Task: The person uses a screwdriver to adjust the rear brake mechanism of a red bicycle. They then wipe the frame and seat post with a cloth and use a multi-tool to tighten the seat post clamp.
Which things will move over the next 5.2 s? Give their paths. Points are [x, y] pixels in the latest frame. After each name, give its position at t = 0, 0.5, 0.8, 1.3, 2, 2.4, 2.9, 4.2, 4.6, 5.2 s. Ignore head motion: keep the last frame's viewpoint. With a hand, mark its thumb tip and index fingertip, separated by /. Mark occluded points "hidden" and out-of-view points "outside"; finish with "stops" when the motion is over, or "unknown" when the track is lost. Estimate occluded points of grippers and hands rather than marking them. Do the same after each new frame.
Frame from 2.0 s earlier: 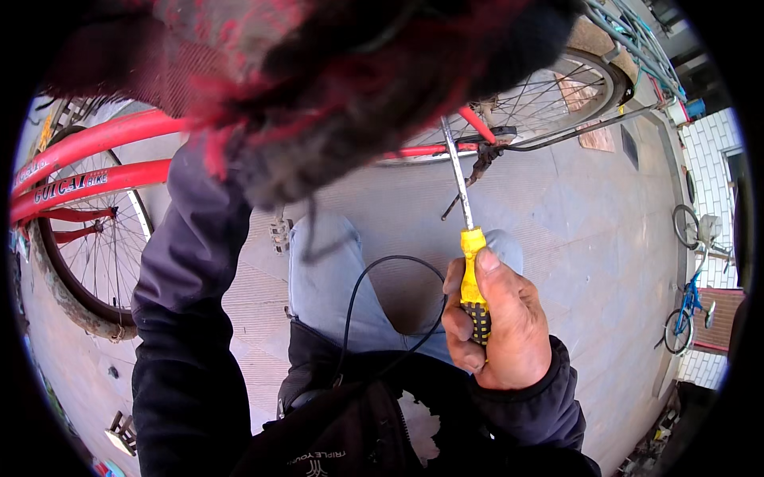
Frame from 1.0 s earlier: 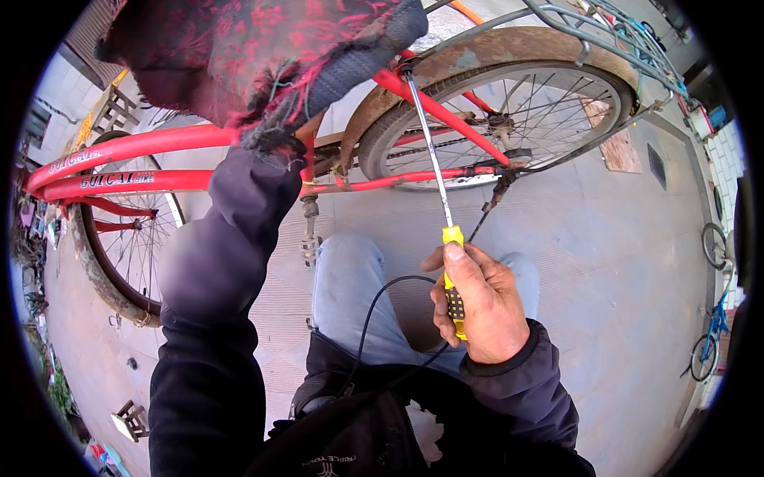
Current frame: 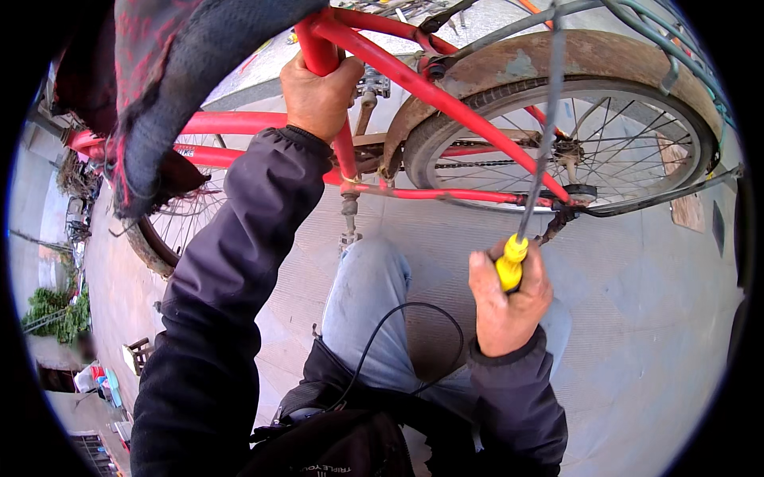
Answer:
yellow-handled screwdriver: [522, 236] [507, 114] [499, 102] [502, 103] [507, 262] [488, 281] [498, 281] [484, 268] [481, 268] [469, 271]
left hand: [358, 67]/[348, 70] [365, 59]/[357, 63] [367, 64]/[358, 66] [369, 62]/[361, 65] [354, 61]/[344, 62] [356, 55]/[352, 59] [348, 56]/[345, 61] [375, 68]/[371, 60] [373, 65]/[364, 57] [369, 57]/[360, 63]
right hand: [477, 260]/[490, 254] [463, 150]/[463, 93] [455, 137]/[456, 82] [457, 135]/[452, 100] [474, 274]/[475, 264] [466, 292]/[467, 285] [473, 308]/[487, 284] [471, 323]/[486, 281] [463, 321]/[483, 282] [449, 327]/[470, 290]

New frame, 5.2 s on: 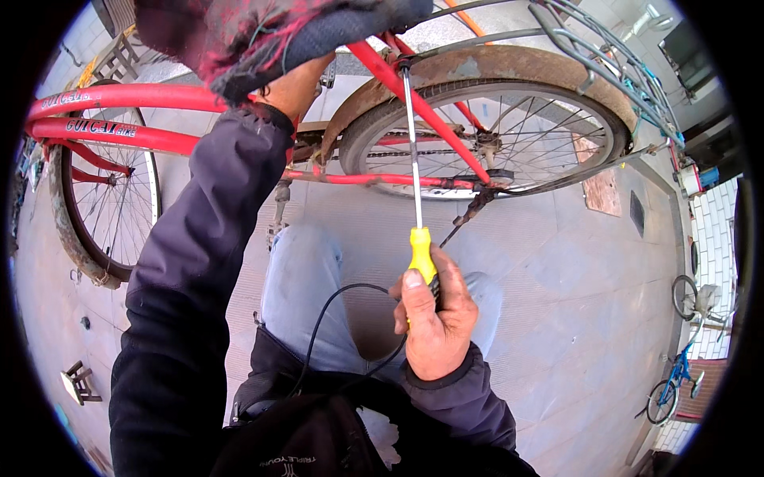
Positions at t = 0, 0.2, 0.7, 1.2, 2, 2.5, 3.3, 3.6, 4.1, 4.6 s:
yellow-handled screwdriver: [419, 229] [418, 232] [413, 228] [416, 230] [409, 230] [400, 232] [391, 234] [383, 232] [396, 233] [443, 226]
left hand: [329, 49]/[319, 53] [317, 56]/[312, 60] [319, 55]/[310, 56] [314, 61]/[315, 52] [324, 54]/[313, 52] [310, 55]/[306, 59] [310, 57]/[296, 47] [297, 60]/[294, 53] [302, 61]/[297, 63] [335, 70]/[325, 67]
right hand: [410, 277]/[419, 248] [443, 275]/[405, 253] [442, 265]/[397, 249] [438, 264]/[388, 261] [435, 264]/[381, 265] [420, 261]/[374, 269] [406, 262]/[366, 272] [393, 261]/[354, 272] [414, 261]/[371, 272] [479, 273]/[426, 249]

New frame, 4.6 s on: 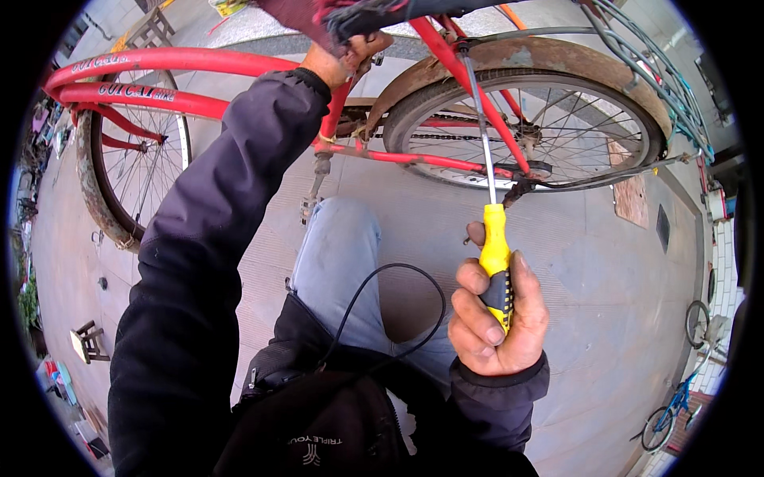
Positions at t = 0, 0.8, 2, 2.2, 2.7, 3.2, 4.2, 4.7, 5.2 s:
yellow-handled screwdriver: [493, 205] [478, 204] [495, 268] [482, 272] [496, 264] [521, 258] [529, 254] [514, 245] [450, 249]
left hand: [392, 46]/[382, 43] [386, 50]/[388, 29] [381, 38]/[368, 43] [374, 33]/[362, 39] [356, 29]/[345, 32] [337, 24]/[334, 27] [341, 23]/[337, 23] [366, 22]/[354, 26] [375, 39]/[368, 46]
right hand: [522, 256]/[474, 227] [501, 250]/[459, 238] [495, 294]/[481, 282] [480, 299]/[470, 289] [487, 290]/[489, 281] [511, 280]/[509, 278] [521, 274]/[519, 270] [511, 267]/[507, 263] [454, 270]/[456, 265]

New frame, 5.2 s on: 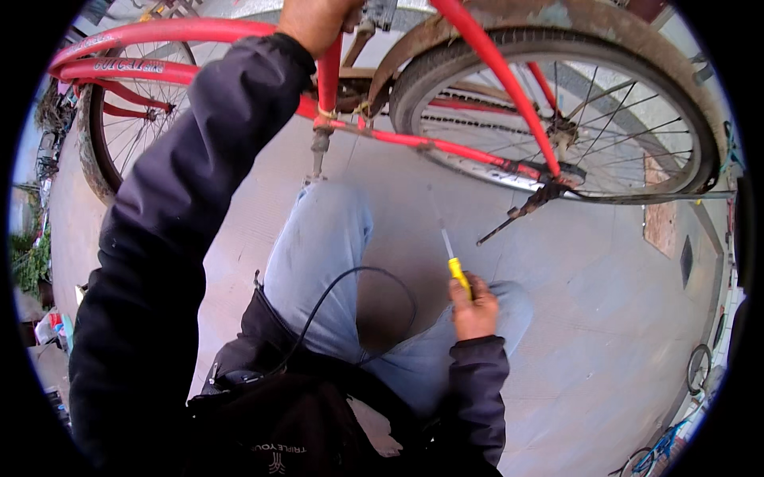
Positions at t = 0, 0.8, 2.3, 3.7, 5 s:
yellow-handled screwdriver: [452, 258] [413, 263] stops
maroon floral cloth: outside outside hidden [690, 227] hidden
left hand: outside/[357, 0] outside outside outside/[354, 3] outside

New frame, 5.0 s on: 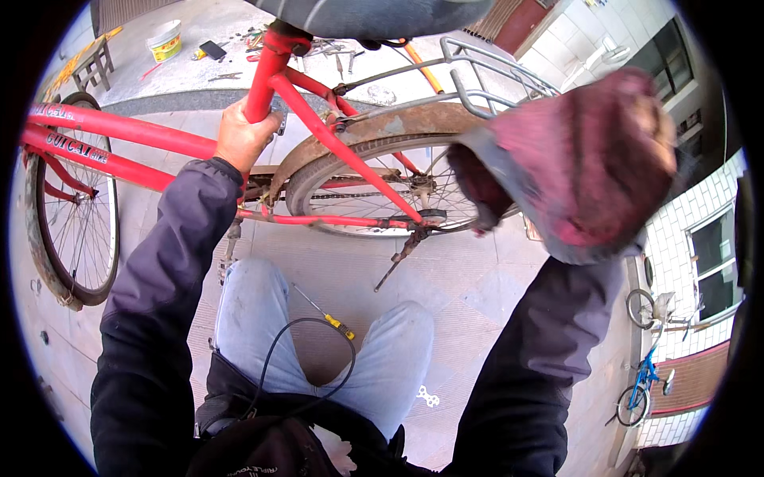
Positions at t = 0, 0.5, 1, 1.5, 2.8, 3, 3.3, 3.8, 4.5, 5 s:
maroon floral cloth: [567, 165] [491, 141] [528, 135] [507, 122] [499, 89] [453, 95] [340, 103] [345, 110] [276, 88] [262, 78]
left hand: [279, 114]/[268, 120] [277, 121]/[272, 120] [285, 121]/[281, 114] [279, 120]/[272, 125] [286, 117]/[281, 114] [283, 118]/[280, 114] [288, 116]/[285, 113] [290, 116]/[285, 112] [291, 117]/[288, 109] [296, 121]/[292, 111]
right hand: [583, 121]/[616, 103] [506, 119]/[514, 95] [537, 45]/[541, 49] [508, 63]/[497, 39] [408, 43]/[407, 43] [373, 74]/[363, 57] [341, 69]/[341, 54] [335, 79]/[340, 62] [302, 75]/[273, 35] [297, 76]/[253, 47]

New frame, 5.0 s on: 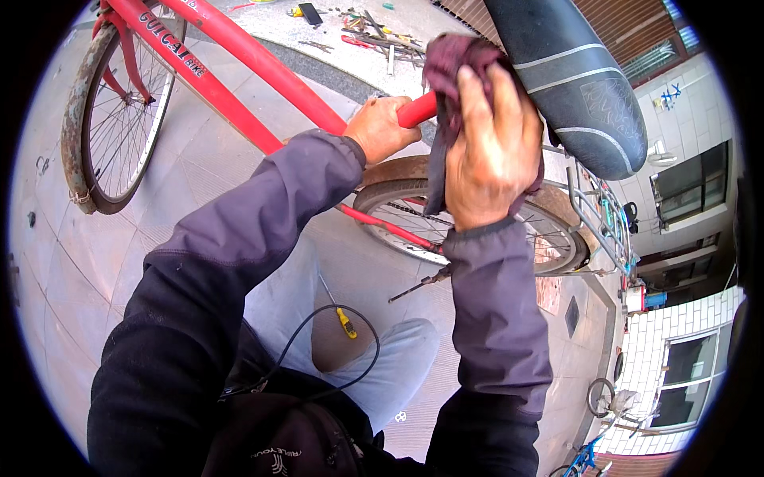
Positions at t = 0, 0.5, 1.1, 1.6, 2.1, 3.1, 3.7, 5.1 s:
maroon floral cloth: [454, 101] [464, 145] [529, 204] [549, 199] [581, 206] [514, 180] [519, 184] [411, 143]
left hand: [417, 133]/[413, 120] [422, 133]/[415, 122] [416, 128]/[410, 122] [526, 252]/[567, 184] [572, 227]/[600, 167] [506, 132]/[528, 115] [492, 188]/[483, 161] [382, 147]/[385, 102]
right hand: [477, 116]/[468, 75] [470, 157]/[470, 128] [603, 175]/[614, 159] [590, 169]/[592, 151] [628, 175]/[606, 157] [626, 166]/[601, 161] [632, 165]/[604, 163] [607, 162]/[596, 160]

